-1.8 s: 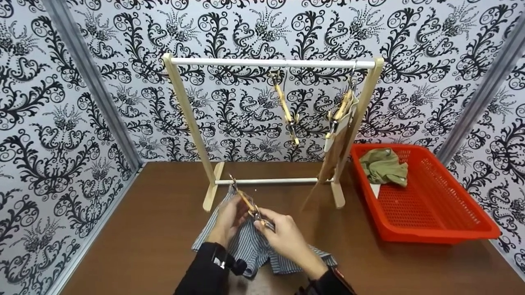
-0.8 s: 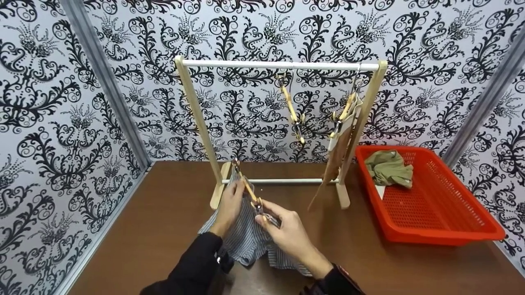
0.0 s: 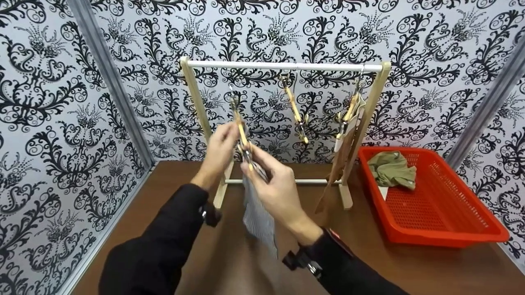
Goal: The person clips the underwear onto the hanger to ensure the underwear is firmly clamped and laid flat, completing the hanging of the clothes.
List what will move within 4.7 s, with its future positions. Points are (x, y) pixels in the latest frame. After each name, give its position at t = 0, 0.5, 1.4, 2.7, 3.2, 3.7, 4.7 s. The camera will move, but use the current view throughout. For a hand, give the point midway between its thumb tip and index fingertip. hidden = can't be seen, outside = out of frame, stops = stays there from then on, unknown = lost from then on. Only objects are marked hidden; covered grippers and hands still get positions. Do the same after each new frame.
striped underwear: (258, 215) (234, 181) (224, 180) (226, 169) (215, 150) stops
wooden clip hanger: (242, 134) (221, 106) (209, 100) (213, 105) (207, 103) stops
left hand: (243, 127) (223, 99) (211, 96) (208, 119) (242, 160) (326, 207) (399, 231)
right hand: (246, 158) (226, 128) (211, 118) (229, 131) (277, 132) (407, 119) (388, 161)

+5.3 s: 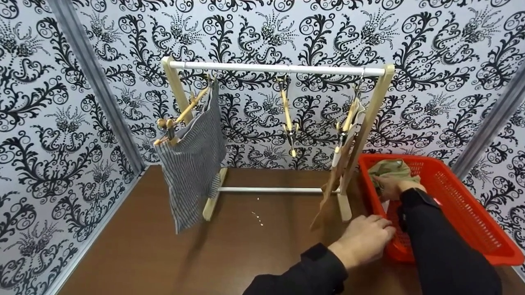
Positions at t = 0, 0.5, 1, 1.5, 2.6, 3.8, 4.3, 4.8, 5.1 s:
green underwear with white waistband: (390, 180) (391, 180) (401, 210) (383, 183) (274, 231) (272, 221) (261, 234) (263, 257) (265, 257)
left hand: (389, 238) (390, 231) (383, 220) (382, 201) (252, 224) (239, 210) (237, 204) (256, 213) (259, 211)

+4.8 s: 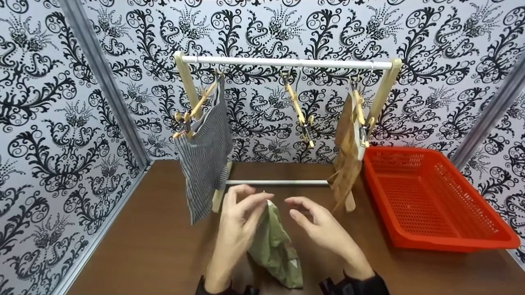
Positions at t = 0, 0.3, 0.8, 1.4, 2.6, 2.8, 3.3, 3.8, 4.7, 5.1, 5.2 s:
green underwear with white waistband: (275, 244) (277, 244) (277, 244) (279, 237) (271, 229) (275, 232) (299, 230) (300, 239) (296, 249) (295, 251) (292, 250)
left hand: (269, 202) (272, 200) (274, 204) (276, 207) (230, 198) (224, 197) (224, 200) (227, 201) (242, 205) stops
right hand: (288, 210) (282, 212) (278, 217) (288, 208) (315, 229) (331, 219) (370, 204) (368, 207) (344, 210) (340, 210) (338, 209)

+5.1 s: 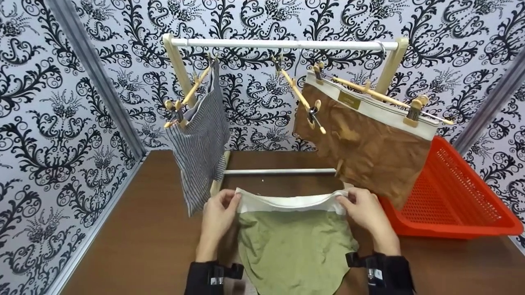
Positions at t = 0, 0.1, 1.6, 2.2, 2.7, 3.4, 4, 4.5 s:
left hand: (240, 197) (238, 194) (270, 233) (273, 232) (270, 255) (276, 246) (273, 211) (285, 137)
right hand: (340, 199) (339, 197) (307, 238) (309, 235) (309, 243) (306, 243) (305, 188) (319, 131)

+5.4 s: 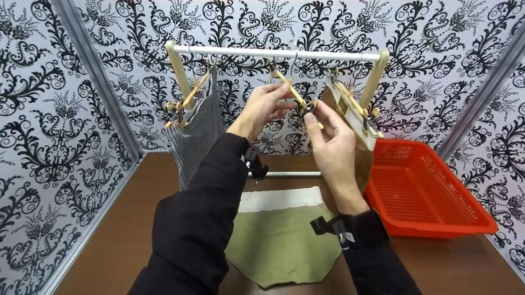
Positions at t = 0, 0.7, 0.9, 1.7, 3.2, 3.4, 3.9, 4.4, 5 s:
wooden clip hanger: (295, 93) (294, 138) (290, 159) (287, 164) (282, 183) (280, 181) (282, 188) stops
left hand: (293, 87) (288, 127) (282, 147) (234, 169) (246, 174) (246, 172) (251, 184) (250, 186) (240, 190)
right hand: (313, 111) (315, 160) (310, 176) (328, 172) (316, 183) (312, 181) (312, 184) (315, 187) unknown

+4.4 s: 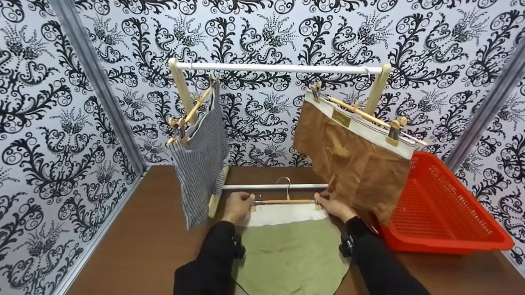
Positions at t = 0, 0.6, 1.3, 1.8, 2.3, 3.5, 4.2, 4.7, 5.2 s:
green underwear with white waistband: (290, 247) (287, 249) (271, 249) stops
left hand: (254, 200) (243, 203) (246, 215) (246, 213) (247, 213) (248, 213) (247, 209) stops

